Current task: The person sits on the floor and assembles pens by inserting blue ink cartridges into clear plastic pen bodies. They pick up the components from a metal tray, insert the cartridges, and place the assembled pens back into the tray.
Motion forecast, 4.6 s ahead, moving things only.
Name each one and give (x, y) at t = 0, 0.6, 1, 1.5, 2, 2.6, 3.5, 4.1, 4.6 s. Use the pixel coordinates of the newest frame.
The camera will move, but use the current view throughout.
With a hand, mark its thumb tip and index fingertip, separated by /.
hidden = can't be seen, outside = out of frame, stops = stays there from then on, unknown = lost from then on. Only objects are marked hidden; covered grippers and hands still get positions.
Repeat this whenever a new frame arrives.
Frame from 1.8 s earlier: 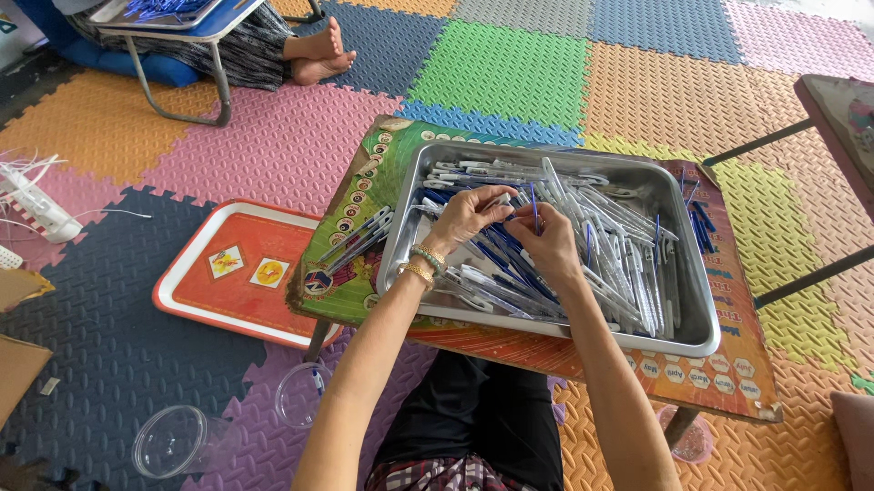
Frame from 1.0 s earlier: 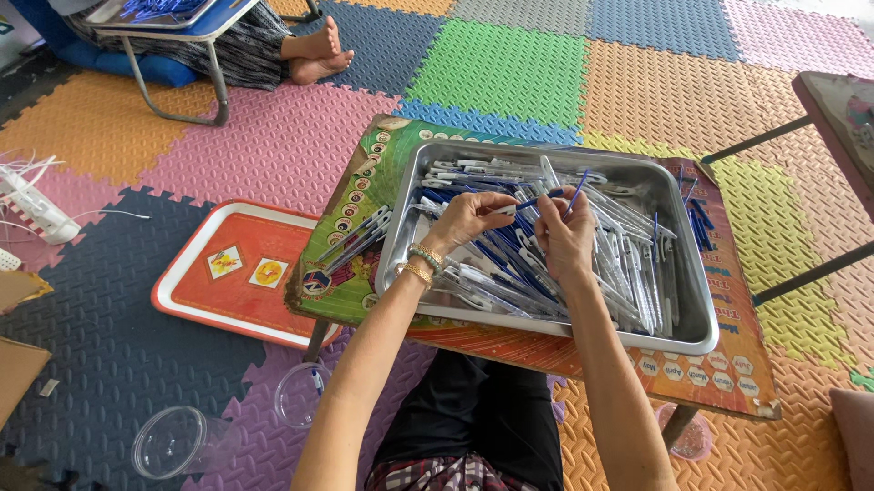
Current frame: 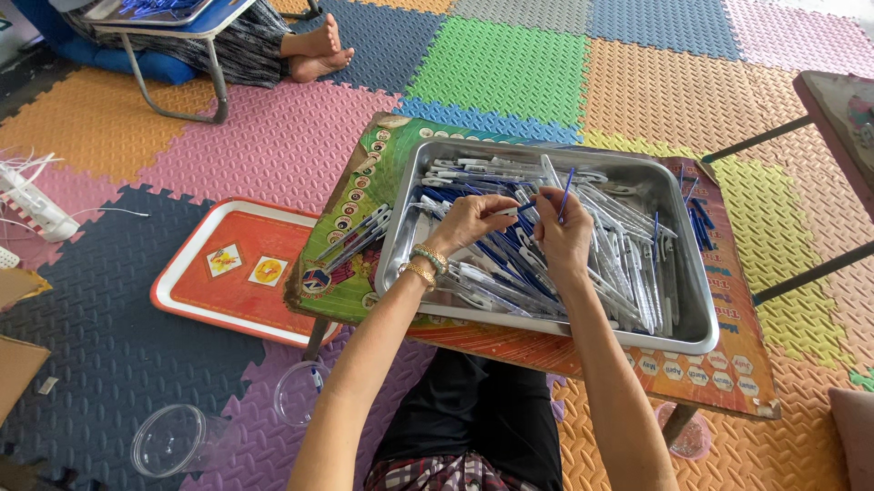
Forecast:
clear pen body with white clip: (504, 211) (505, 211) (506, 210) (504, 210) (506, 214) (495, 199) (477, 181) (464, 171) (480, 183)
thin blue ink cartridge: (565, 195) (558, 197) (548, 199) (549, 196) (552, 199) (542, 200) hidden hidden hidden
left hand: (515, 222)/(520, 204) (516, 222)/(521, 205) (517, 219)/(517, 206) (515, 219)/(517, 204) (515, 223)/(517, 210) (503, 205)/(509, 178) (485, 183)/(488, 172) (472, 173)/(471, 162) (487, 187)/(489, 174)
right hand: (541, 196)/(543, 190) (533, 201)/(536, 200) (527, 202)/(530, 201) (523, 206)/(524, 205) (517, 207)/(523, 207) (526, 202)/(525, 195) (502, 254)/(504, 252) (498, 264)/(503, 259) (506, 258)/(502, 251)

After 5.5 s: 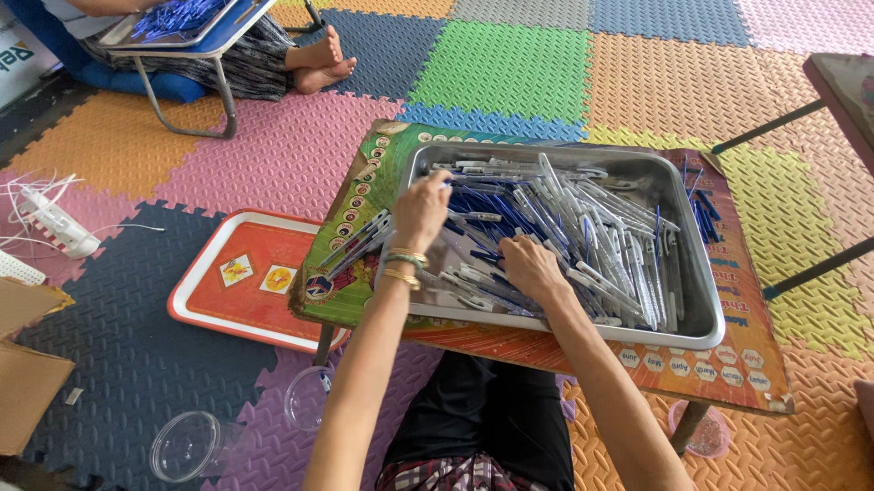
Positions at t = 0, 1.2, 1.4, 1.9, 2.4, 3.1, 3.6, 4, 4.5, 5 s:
thin blue ink cartridge: hidden hidden hidden hidden (552, 188) (527, 194) (505, 201) (461, 170) (412, 150) (410, 151)
clear pen body with white clip: hidden hidden hidden hidden hidden hidden hidden (482, 225) (469, 213) (466, 213)
left hand: (447, 191)/(452, 180) (436, 228)/(439, 226) (440, 206)/(442, 208) (458, 210)/(466, 204) (488, 238)/(496, 226) (495, 245)/(504, 230) (502, 244)/(505, 231) (476, 199)/(473, 195) (439, 168)/(438, 170) (435, 167)/(434, 166)
right hand: (500, 263)/(504, 255) (507, 264)/(501, 249) (510, 260)/(507, 250) (509, 223)/(516, 218) (520, 209)/(523, 205) (500, 223)/(504, 218) (497, 216)/(501, 214) (496, 259)/(504, 252) (495, 250)/(499, 243) (494, 250)/(497, 243)

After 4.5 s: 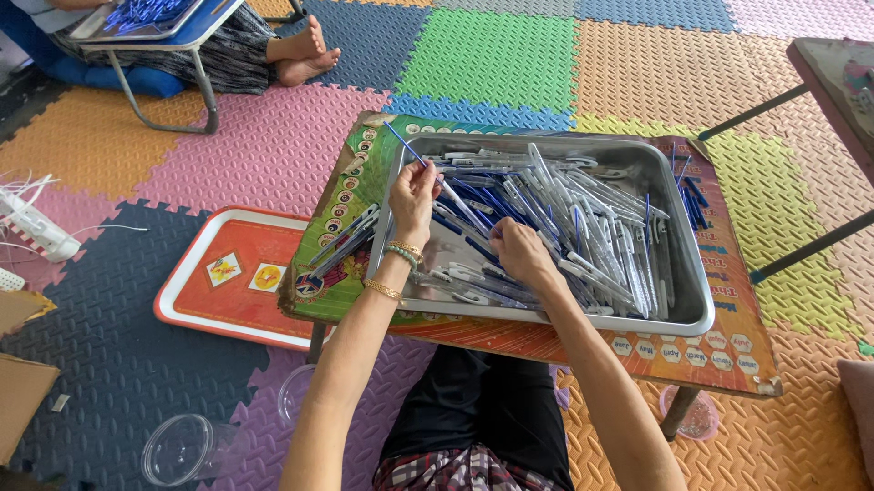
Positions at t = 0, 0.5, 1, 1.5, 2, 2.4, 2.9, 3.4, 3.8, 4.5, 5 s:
thin blue ink cartridge: (406, 145) (403, 145) (426, 142) (442, 143) (467, 214) hidden hidden hidden hidden hidden hidden
clear pen body with white clip: (464, 207) (462, 207) (461, 203) (468, 203) (467, 214) (467, 220) (478, 221) (482, 214) (485, 216) (480, 227) (480, 229)
left hand: (433, 162)/(432, 164) (429, 161)/(428, 160) (446, 168)/(446, 162) (472, 178)/(469, 162) (470, 180)/(469, 163) (468, 180)/(473, 168) (489, 180)/(494, 171) (504, 193)/(509, 184) (512, 215)/(515, 188) (506, 209)/(515, 202) (507, 210)/(516, 204)
right hand: (491, 243)/(494, 236) (490, 243)/(493, 236) (485, 246)/(489, 239) (482, 242)/(486, 233) (491, 258)/(493, 249) (498, 229)/(502, 222) (512, 193)/(519, 195) (538, 180)/(539, 176) (558, 177)/(559, 172) (546, 180)/(546, 174) (538, 180)/(542, 179)

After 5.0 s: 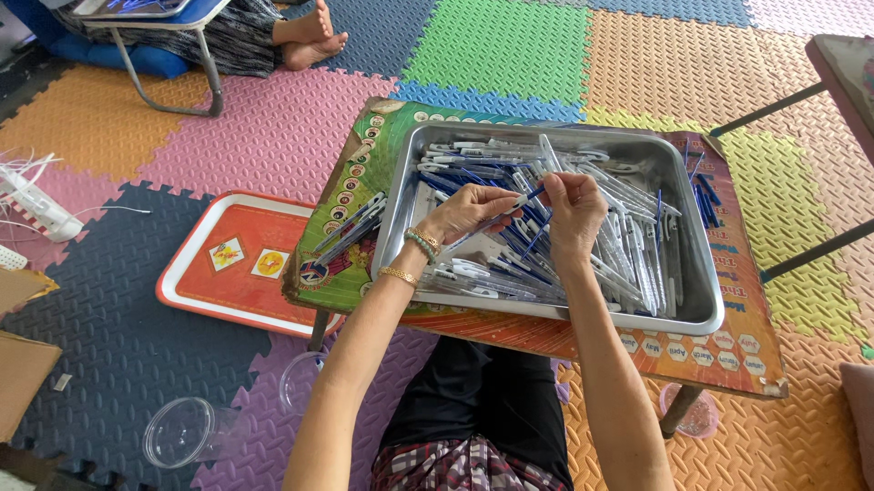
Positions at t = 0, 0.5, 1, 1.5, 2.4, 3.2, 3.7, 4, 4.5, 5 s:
clear pen body with white clip: (488, 221) (484, 222) (477, 213) (388, 176) hidden hidden hidden hidden hidden hidden
thin blue ink cartridge: hidden hidden hidden hidden hidden hidden hidden hidden (524, 171) (564, 160)
left hand: (516, 202)/(524, 196) (512, 197)/(521, 190) (505, 180)/(515, 170) (410, 147)/(415, 143) (389, 186)/(389, 182) (384, 196)/(386, 193) (384, 195)/(394, 182) (439, 192)/(447, 188) (455, 201)/(457, 201) (491, 202)/(500, 196)
right hand: (548, 173)/(553, 172) (533, 180)/(534, 180) (519, 183)/(526, 167) (492, 225)/(485, 213) (493, 245)/(494, 242) (466, 231)/(463, 225) (465, 235)/(475, 230) (473, 211)/(480, 213) (507, 184)/(505, 191) (549, 164)/(546, 162)

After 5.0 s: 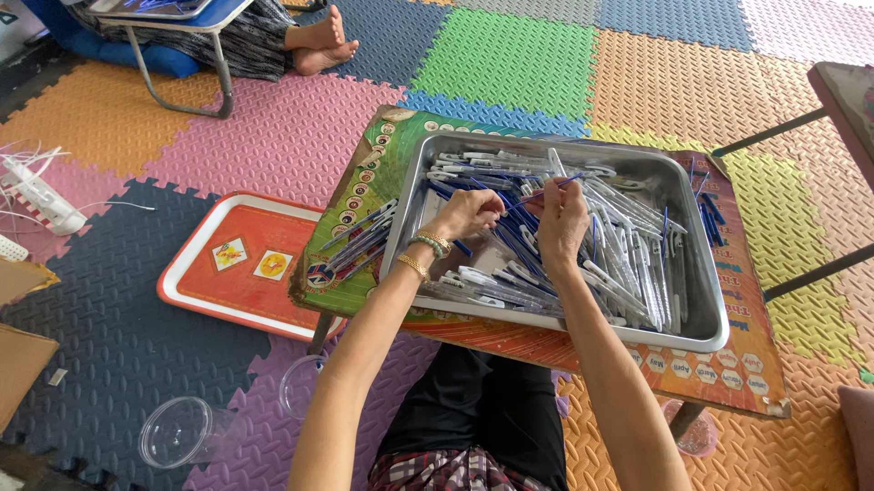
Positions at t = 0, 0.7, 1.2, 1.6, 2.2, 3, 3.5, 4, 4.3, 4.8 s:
thin blue ink cartridge: (568, 179) (538, 187) (508, 163) (492, 158) (490, 160) (490, 162) (499, 173) hidden hidden hidden
left hand: (494, 216)/(504, 210) (508, 222)/(514, 216) (504, 201)/(507, 195) (501, 192)/(500, 187) (507, 190)/(504, 182) (509, 188)/(511, 187) (511, 191)/(513, 195) (521, 204)/(525, 195) (512, 187)/(516, 177) (510, 192)/(517, 181)
right hand: (554, 181)/(551, 180) (521, 189)/(520, 197) (501, 260)/(507, 254) (510, 271)/(510, 253) (500, 227)/(500, 210) (503, 215)/(516, 195) (506, 214)/(520, 195) (509, 215)/(527, 198) (487, 231)/(500, 233) (489, 247)/(501, 237)

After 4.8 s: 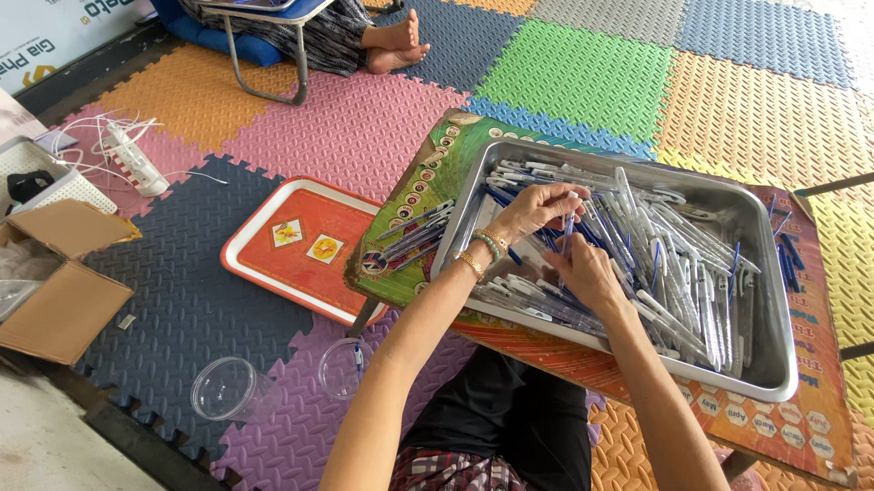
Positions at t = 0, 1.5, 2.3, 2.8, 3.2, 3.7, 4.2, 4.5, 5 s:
clear pen body with white clip: (568, 229) hidden hidden hidden (562, 194) (567, 192) (569, 203) (571, 211) (573, 214)
dark blue pen insert: hidden hidden hidden hidden (586, 222) (597, 210) (586, 210) (608, 209) (618, 207)
left hand: (581, 200)/(588, 191) (561, 170)/(569, 160) (558, 166)/(563, 160) (563, 171)/(567, 165) (576, 188)/(583, 180) (573, 196)/(583, 179) (580, 210)/(588, 191) (578, 223)/(588, 202) (578, 229)/(591, 208)
right hand: (548, 254)/(560, 246) (491, 260)/(502, 254) (503, 293)/(506, 281) (561, 281)/(556, 270) (576, 240)/(580, 227) (603, 206)/(607, 193) (592, 217)/(597, 206) (614, 206)/(620, 196) (626, 204)/(633, 201)

